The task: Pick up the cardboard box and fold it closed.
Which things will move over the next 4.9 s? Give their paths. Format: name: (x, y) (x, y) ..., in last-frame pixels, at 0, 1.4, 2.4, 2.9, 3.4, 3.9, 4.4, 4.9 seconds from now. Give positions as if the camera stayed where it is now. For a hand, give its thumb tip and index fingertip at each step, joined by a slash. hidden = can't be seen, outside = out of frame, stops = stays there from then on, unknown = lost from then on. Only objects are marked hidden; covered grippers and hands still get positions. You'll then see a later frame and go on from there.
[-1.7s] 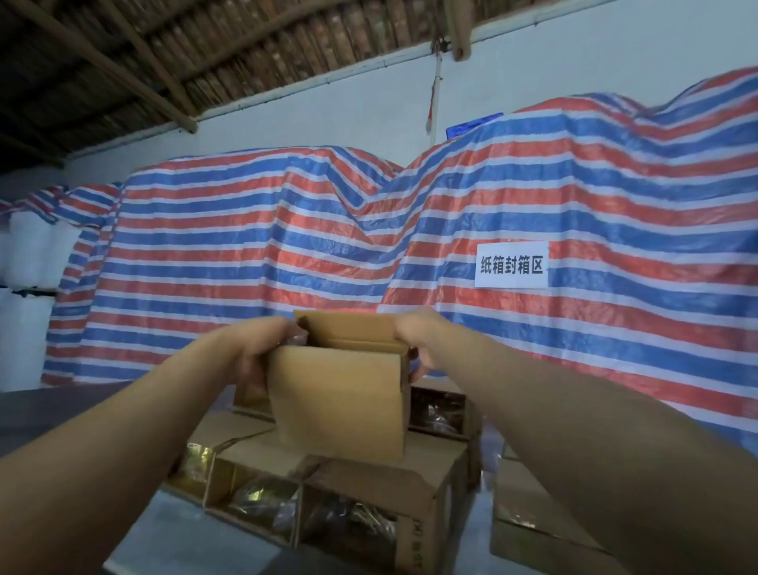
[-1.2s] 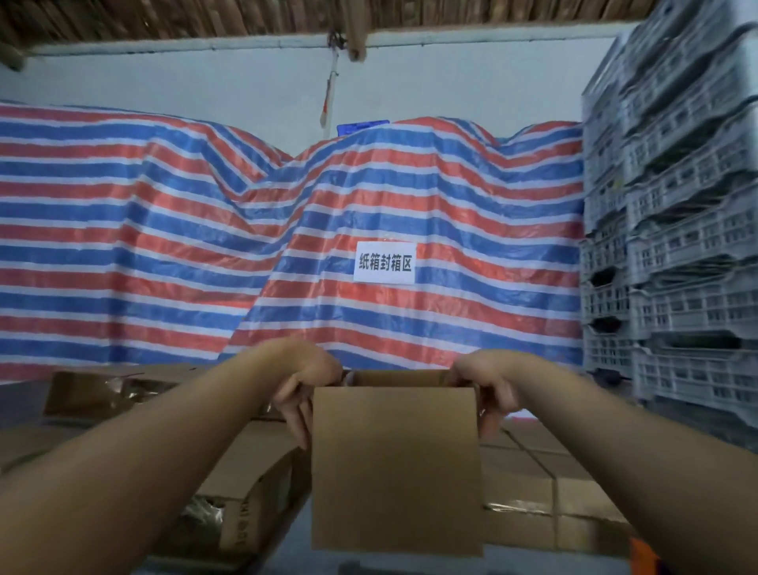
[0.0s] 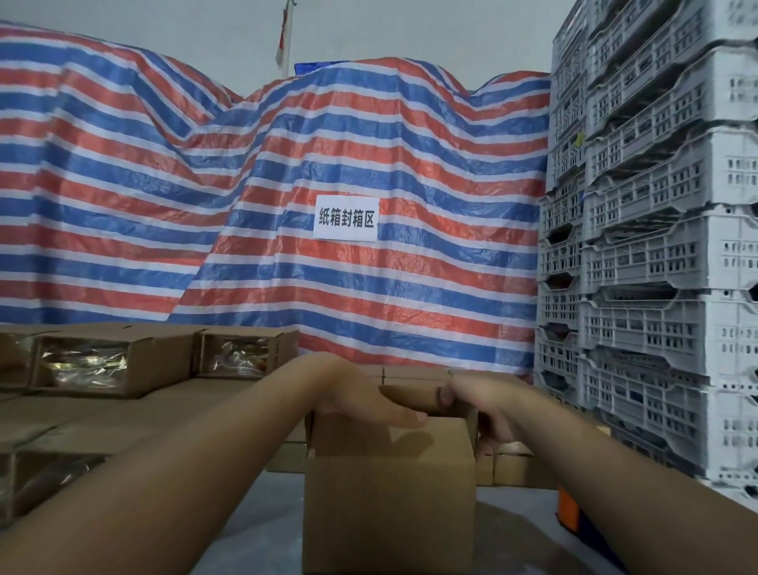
brown cardboard box: (391, 486) (392, 465) (393, 471) (388, 476) (392, 473) (389, 488) (387, 490) (387, 495)
left hand: (427, 416)/(403, 392) (322, 391)/(336, 378) unknown
right hand: (443, 406)/(450, 396) (449, 386)/(428, 380) (479, 373)/(446, 370) (432, 423)/(421, 439) (455, 405)/(436, 423) (473, 384)/(416, 425) (435, 418)/(412, 425) (434, 426)/(443, 417)

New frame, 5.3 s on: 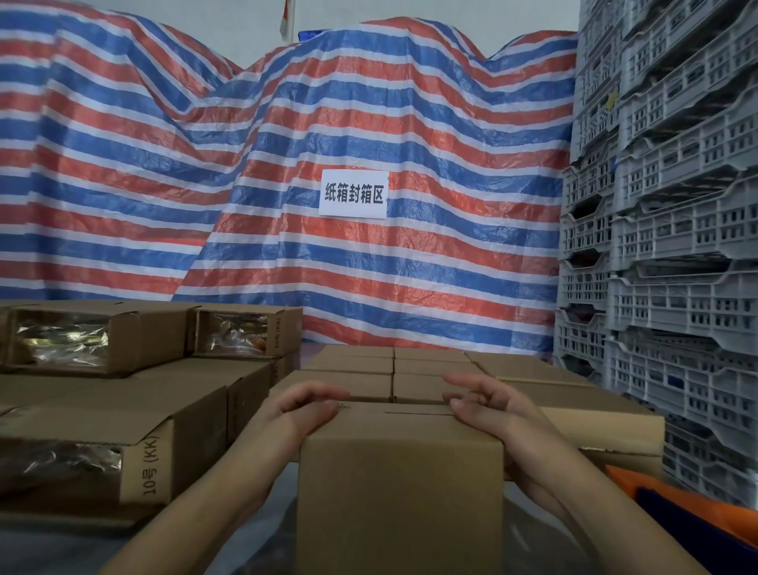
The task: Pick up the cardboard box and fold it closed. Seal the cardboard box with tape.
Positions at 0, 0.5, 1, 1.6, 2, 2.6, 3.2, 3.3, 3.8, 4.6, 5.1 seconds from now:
brown cardboard box: (400, 491) (398, 490) (390, 503) (392, 504) (399, 502) (407, 473) (408, 480) (409, 482) (409, 483) (415, 487) (415, 487)
blue and orange tape dispenser: (687, 519) (687, 519) (687, 519) (700, 535) (542, 320) (427, 339) (415, 344) (418, 345) (433, 357) (383, 382) (375, 389)
left hand: (332, 403)/(352, 399) (476, 425)/(438, 382) (477, 454)/(439, 401) (478, 449)/(437, 398) (434, 383)/(431, 416) (341, 302)/(391, 361) (368, 313)/(381, 328) (364, 323)/(371, 329) (323, 357)/(329, 349) (286, 406)/(287, 427) (300, 426)/(301, 447)
right hand: (446, 405)/(441, 374) (449, 408)/(440, 386) (563, 398)/(574, 406) (634, 504)/(702, 529) (546, 272)/(521, 306) (431, 287)/(417, 304) (414, 285)/(404, 302) (414, 285)/(404, 304) (405, 302)/(417, 335) (355, 328)/(382, 356) (343, 335)/(374, 357)

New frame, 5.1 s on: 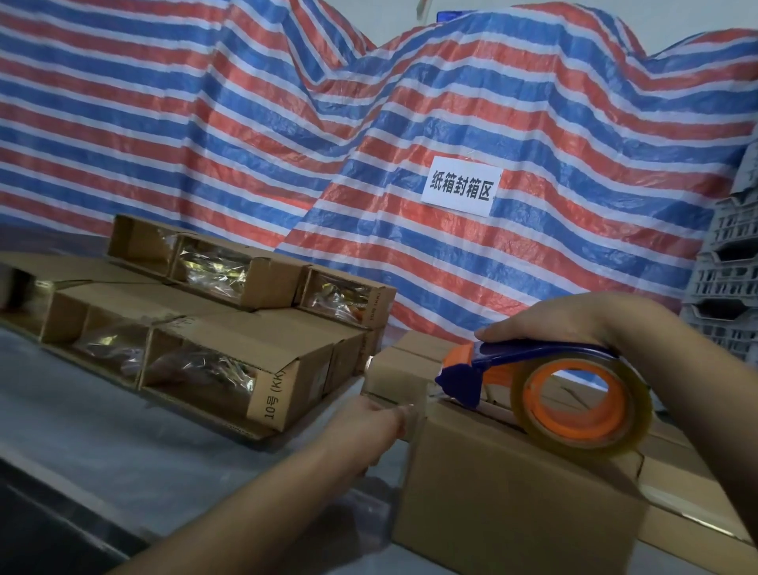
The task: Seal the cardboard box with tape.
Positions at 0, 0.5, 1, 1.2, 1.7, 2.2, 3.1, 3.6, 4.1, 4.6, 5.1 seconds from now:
brown cardboard box: (521, 500) (521, 490) (521, 494) (522, 495) (517, 498) (517, 504) (504, 502) (507, 506) (514, 509) stops
blue and orange tape dispenser: (551, 395) (551, 393) (553, 396) (556, 392) (634, 414) (660, 414) (730, 467) outside outside outside outside
left hand: (408, 401)/(404, 420) (413, 402)/(400, 448) (448, 383)/(437, 407) (450, 381)/(438, 406) (451, 380)/(442, 397) (532, 466)/(496, 410) (623, 516)/(576, 440) (617, 515)/(601, 435) (631, 519)/(596, 435) (625, 511)/(618, 447) (625, 529)/(636, 446)
right hand: (471, 328)/(496, 357) (475, 327)/(496, 358) (470, 334)/(492, 361) (474, 337)/(502, 363) (523, 361)/(565, 384) (545, 352)/(581, 385) (598, 380)/(625, 424) (682, 445)/(725, 477) (634, 414)/(701, 417) (658, 421)/(728, 421) (665, 482)/(718, 491)

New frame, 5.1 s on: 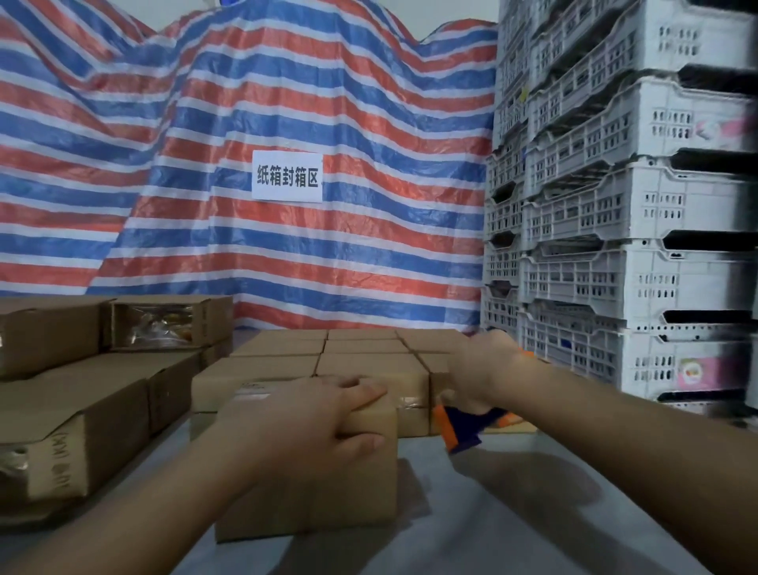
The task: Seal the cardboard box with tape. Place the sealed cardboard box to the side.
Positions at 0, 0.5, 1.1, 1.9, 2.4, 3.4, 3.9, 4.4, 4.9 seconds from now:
brown cardboard box: (310, 460) (310, 460) (309, 460) (304, 445) (300, 461) (285, 246) (293, 272) (290, 313) (290, 315)
blue and orange tape dispenser: (480, 417) (481, 457) (496, 454) (496, 454) (496, 454) hidden hidden hidden hidden
left hand: (385, 438)/(395, 372) (386, 429)/(393, 365) (384, 429)/(380, 359) (234, 373)/(246, 388) (226, 393)/(243, 417) (232, 201)/(256, 220) (255, 239)/(274, 255) (263, 287)/(272, 297) (263, 250)/(269, 263)
right hand: (433, 388)/(466, 379) (446, 422)/(498, 442) (378, 388)/(355, 396) (345, 397)/(351, 384) (367, 384)/(366, 428) (337, 218)/(322, 229) (327, 253)/(318, 258) (323, 295)/(318, 300) (337, 245)/(333, 251)

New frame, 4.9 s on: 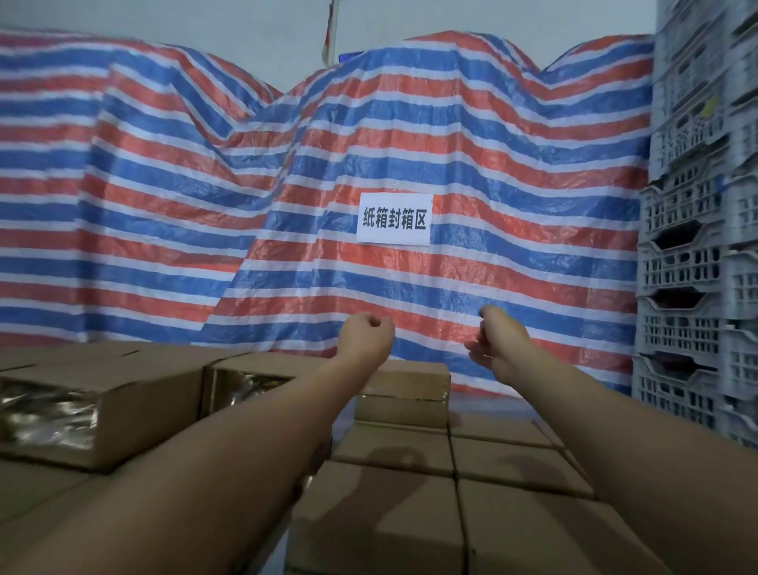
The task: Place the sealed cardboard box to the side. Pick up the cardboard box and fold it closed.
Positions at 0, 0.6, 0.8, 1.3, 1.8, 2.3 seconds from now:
brown cardboard box: (89, 403) (89, 403) (89, 403) (129, 401) (146, 396) (214, 388)
left hand: (384, 319)/(390, 336) (208, 383)/(193, 496) (110, 392)/(109, 449) (20, 370)/(16, 326) (26, 375)/(50, 365) (92, 307)/(72, 319)
right hand: (480, 317)/(475, 325) (363, 434)/(371, 462) (260, 411)/(245, 438) (62, 373)/(127, 330) (124, 378)/(111, 377) (210, 314)/(218, 325)

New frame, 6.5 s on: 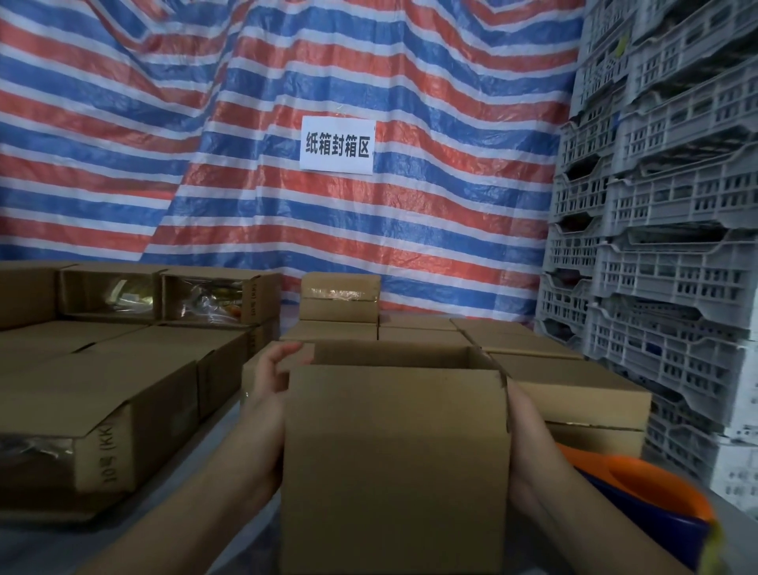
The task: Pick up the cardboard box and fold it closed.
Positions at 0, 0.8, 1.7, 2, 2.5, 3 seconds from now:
brown cardboard box: (397, 460) (394, 463) (399, 463) (397, 468) (395, 476) (395, 482)
left hand: (326, 372)/(316, 340) (331, 350)/(352, 353) (326, 355)/(346, 369) (332, 385)/(338, 366) (339, 398)/(339, 346) (329, 384)/(341, 394)
right hand: (482, 358)/(450, 392) (482, 361)/(453, 403) (457, 379)/(446, 404) (456, 381)/(437, 401) (446, 408)/(432, 394) (450, 392)/(430, 383)

